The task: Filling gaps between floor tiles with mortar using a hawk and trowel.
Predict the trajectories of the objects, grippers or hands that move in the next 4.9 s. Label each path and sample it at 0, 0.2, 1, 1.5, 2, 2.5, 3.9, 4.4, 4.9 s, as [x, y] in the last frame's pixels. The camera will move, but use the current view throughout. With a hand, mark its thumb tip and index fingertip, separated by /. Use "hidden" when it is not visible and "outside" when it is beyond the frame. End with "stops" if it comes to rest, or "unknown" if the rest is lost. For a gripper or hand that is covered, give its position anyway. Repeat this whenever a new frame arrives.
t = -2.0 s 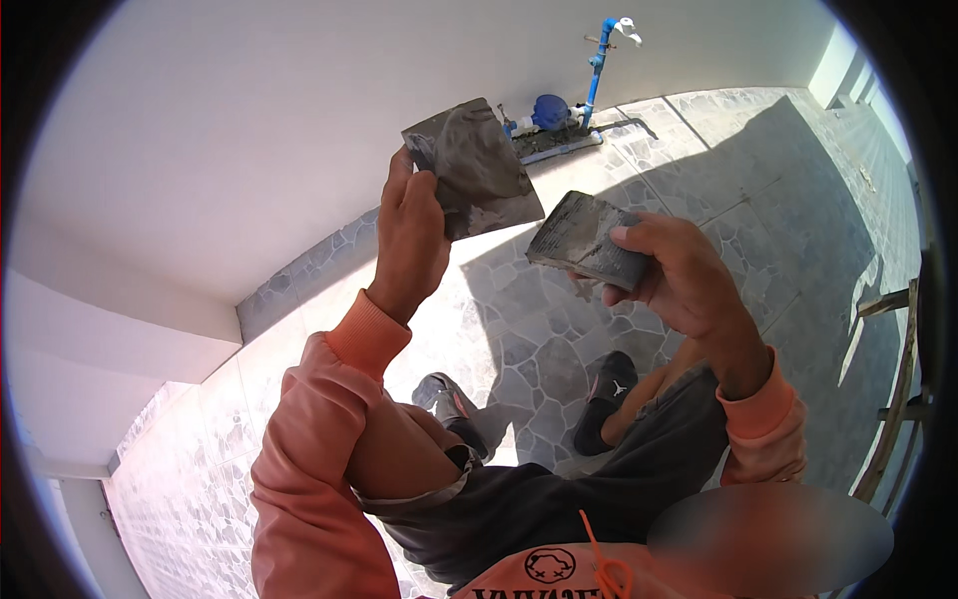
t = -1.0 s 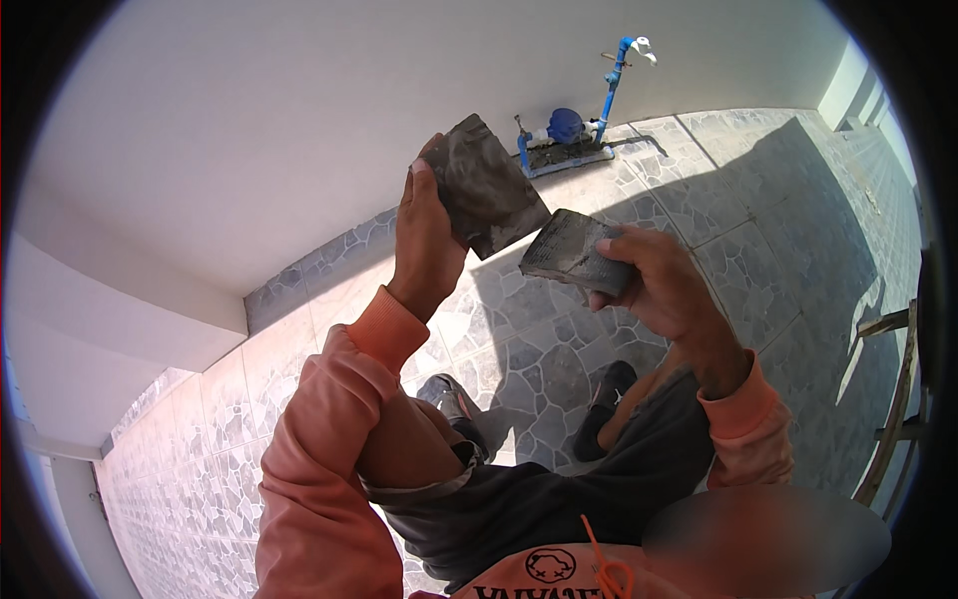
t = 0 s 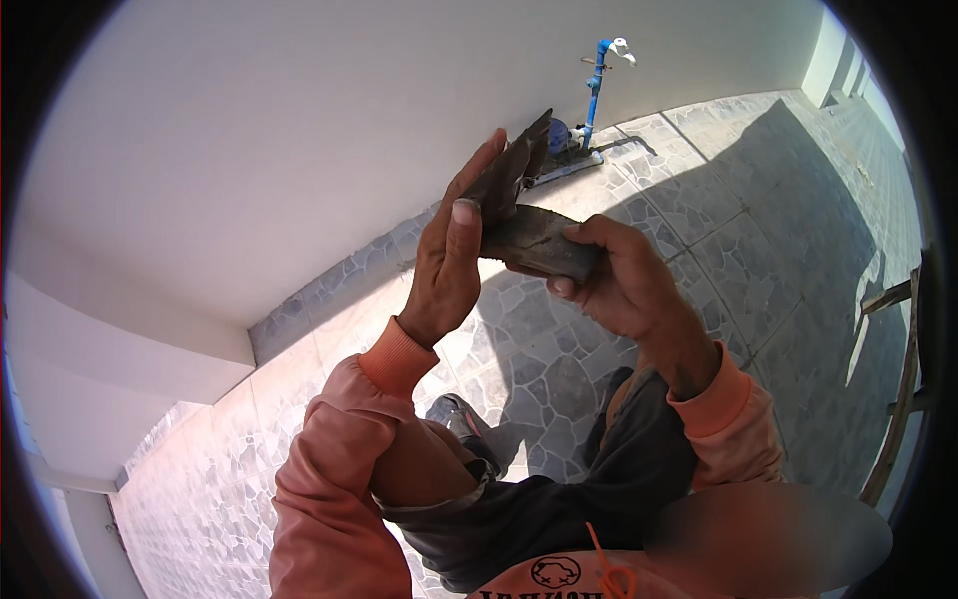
square metal mortar plate (hawk): [507, 172] [510, 169] [508, 164] [499, 179] [499, 189] [498, 195] [501, 200] [500, 193] [488, 220]
small gray hand trowel (scraper): [540, 243] [542, 237] [551, 218] [549, 226] [557, 216] [555, 215] [554, 218] [555, 214] [563, 205]
left hand: [457, 198]/[493, 141] [463, 203]/[491, 140] [470, 223]/[480, 152] [467, 243]/[481, 165] [472, 234]/[484, 176] [462, 246]/[483, 185] [458, 247]/[488, 179] [451, 255]/[487, 181] [448, 269]/[481, 203]
right hand: [572, 224]/[542, 230] [574, 216]/[536, 224] [592, 195]/[538, 206] [583, 205]/[556, 211] [592, 199]/[562, 206] [590, 199]/[562, 203] [581, 208]/[550, 195] [581, 205]/[550, 192] [602, 192]/[569, 183]

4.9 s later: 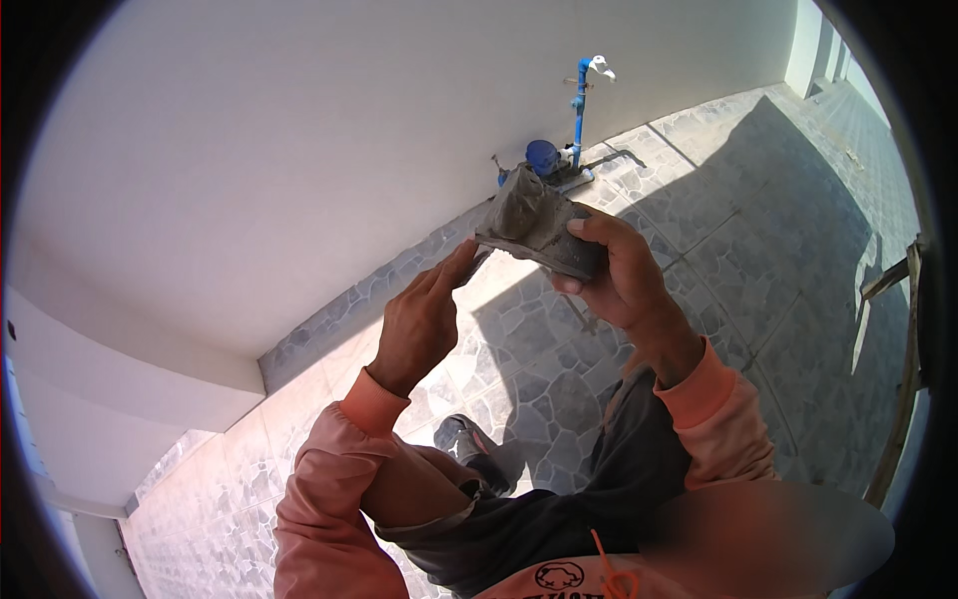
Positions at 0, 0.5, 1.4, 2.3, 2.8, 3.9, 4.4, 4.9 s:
square metal mortar plate (hawk): [479, 252] [466, 272] [477, 250] [468, 226] [485, 238] [483, 250] [494, 266] [488, 247]
small gray hand trowel (scraper): [545, 234] [570, 214] [519, 235] [565, 232] [584, 202] [583, 226] [575, 248] [590, 290]
left hand: [445, 299]/[471, 236] [449, 288]/[449, 261] [452, 264]/[459, 241] [444, 251]/[449, 223] [459, 253]/[461, 249] [453, 256]/[457, 237] [467, 265]/[469, 256] [463, 265]/[458, 250]
right hand: [580, 218]/[550, 212] [594, 221]/[572, 201] [557, 265]/[524, 221] [593, 256]/[573, 214] [600, 249]/[593, 201] [617, 250]/[599, 218] [609, 268]/[589, 238] [615, 294]/[601, 270]

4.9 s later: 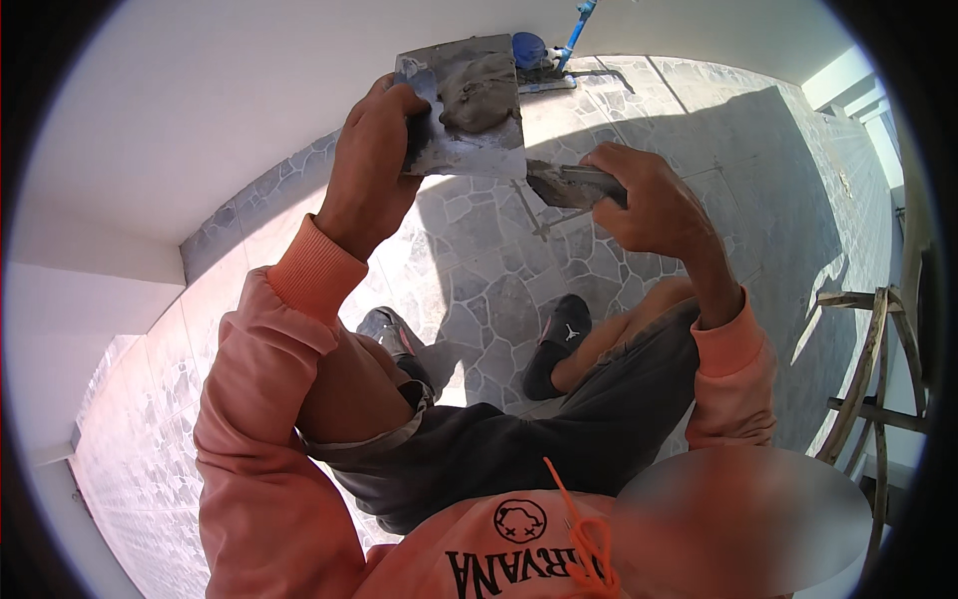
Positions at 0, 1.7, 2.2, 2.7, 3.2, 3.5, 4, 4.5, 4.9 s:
square metal mortar plate (hawk): [461, 108] [394, 109] [335, 114] [335, 113] [392, 97] [414, 104] [467, 127] [575, 102] [567, 140]
small gray hand trowel (scraper): [575, 186] [580, 159] [746, 275] [573, 460] [536, 488] [527, 503] [562, 487] [617, 492] [637, 500]
left hand: [424, 124]/[421, 106] [373, 138]/[360, 116] [302, 134]/[321, 132] [313, 128]/[337, 109] [376, 99]/[390, 104] [399, 107]/[417, 117] [430, 149]/[449, 130] [516, 124]/[556, 97] [515, 154]/[549, 128]
right hand: [605, 197]/[592, 166] [598, 165]/[589, 138] [764, 285]/[755, 251] [570, 470]/[567, 483] [539, 516]/[532, 530] [533, 515]/[527, 527] [566, 492]/[559, 490] [632, 501]/[618, 490] [648, 509]/[637, 499]

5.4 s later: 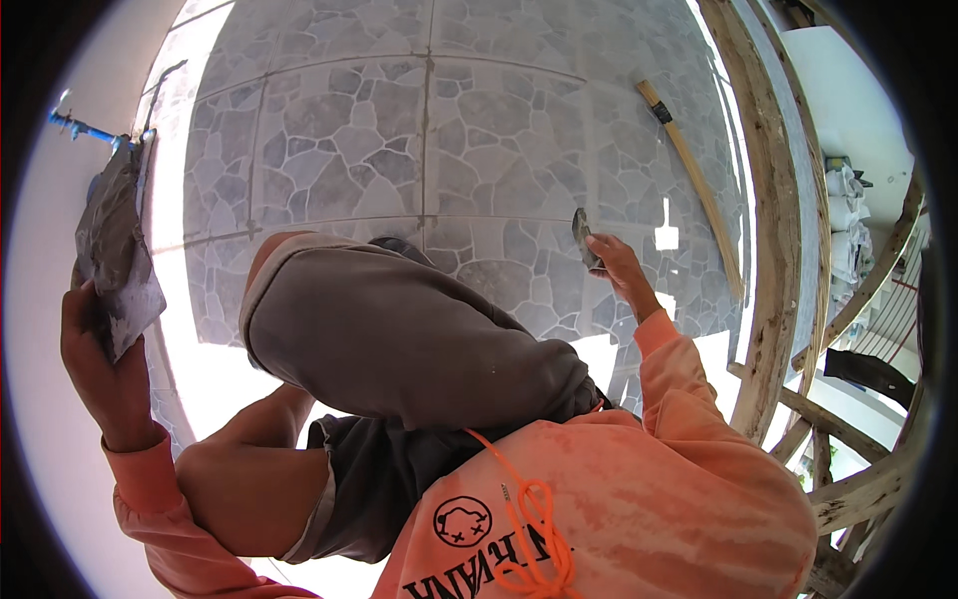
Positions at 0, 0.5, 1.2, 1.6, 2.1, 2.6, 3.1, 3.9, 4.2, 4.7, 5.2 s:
square metal mortar plate (hawk): [118, 249] [218, 165] [277, 130] [282, 117] [156, 195] [113, 242] [113, 237] [113, 229] [115, 229] [112, 233] [128, 224]
small gray hand trowel (scraper): [585, 238] [531, 158] [372, 49] [457, 70] [577, 201] [586, 229] [585, 234] [551, 227] [536, 230] [585, 214] [515, 216]
left hand: [118, 311]/[98, 280] [152, 186]/[160, 155] [250, 180]/[232, 120] [231, 178]/[218, 122] [103, 214]/[129, 179] [84, 262]/[109, 222] [91, 288]/[104, 254] [90, 295]/[94, 260] [90, 294]/[92, 258] [90, 292]/[89, 254] [87, 297]/[82, 256]
right hand: [589, 238]/[587, 240] [545, 190]/[541, 151] [459, 91]/[359, 35] [520, 104]/[450, 57] [601, 194]/[576, 197] [583, 241]/[592, 223] [582, 249]/[592, 231] [539, 247]/[556, 224] [529, 252]/[542, 229] [575, 226]/[583, 230] [511, 203]/[513, 211]

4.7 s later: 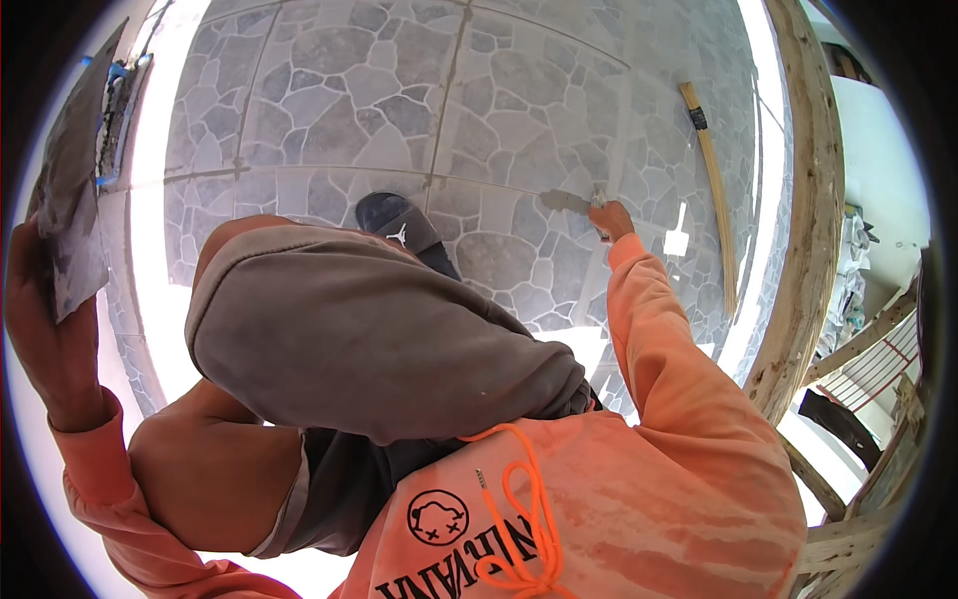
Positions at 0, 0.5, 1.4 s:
square metal mortar plate (hawk): [73, 180] [92, 168] [78, 206]
small gray hand trowel (scraper): [600, 202] [530, 191] [520, 201]
left hand: [46, 256]/[48, 208] [43, 262]/[41, 212] [56, 281]/[35, 238]
right hand: [588, 212]/[594, 218] [529, 177]/[529, 185] [514, 218]/[526, 187]

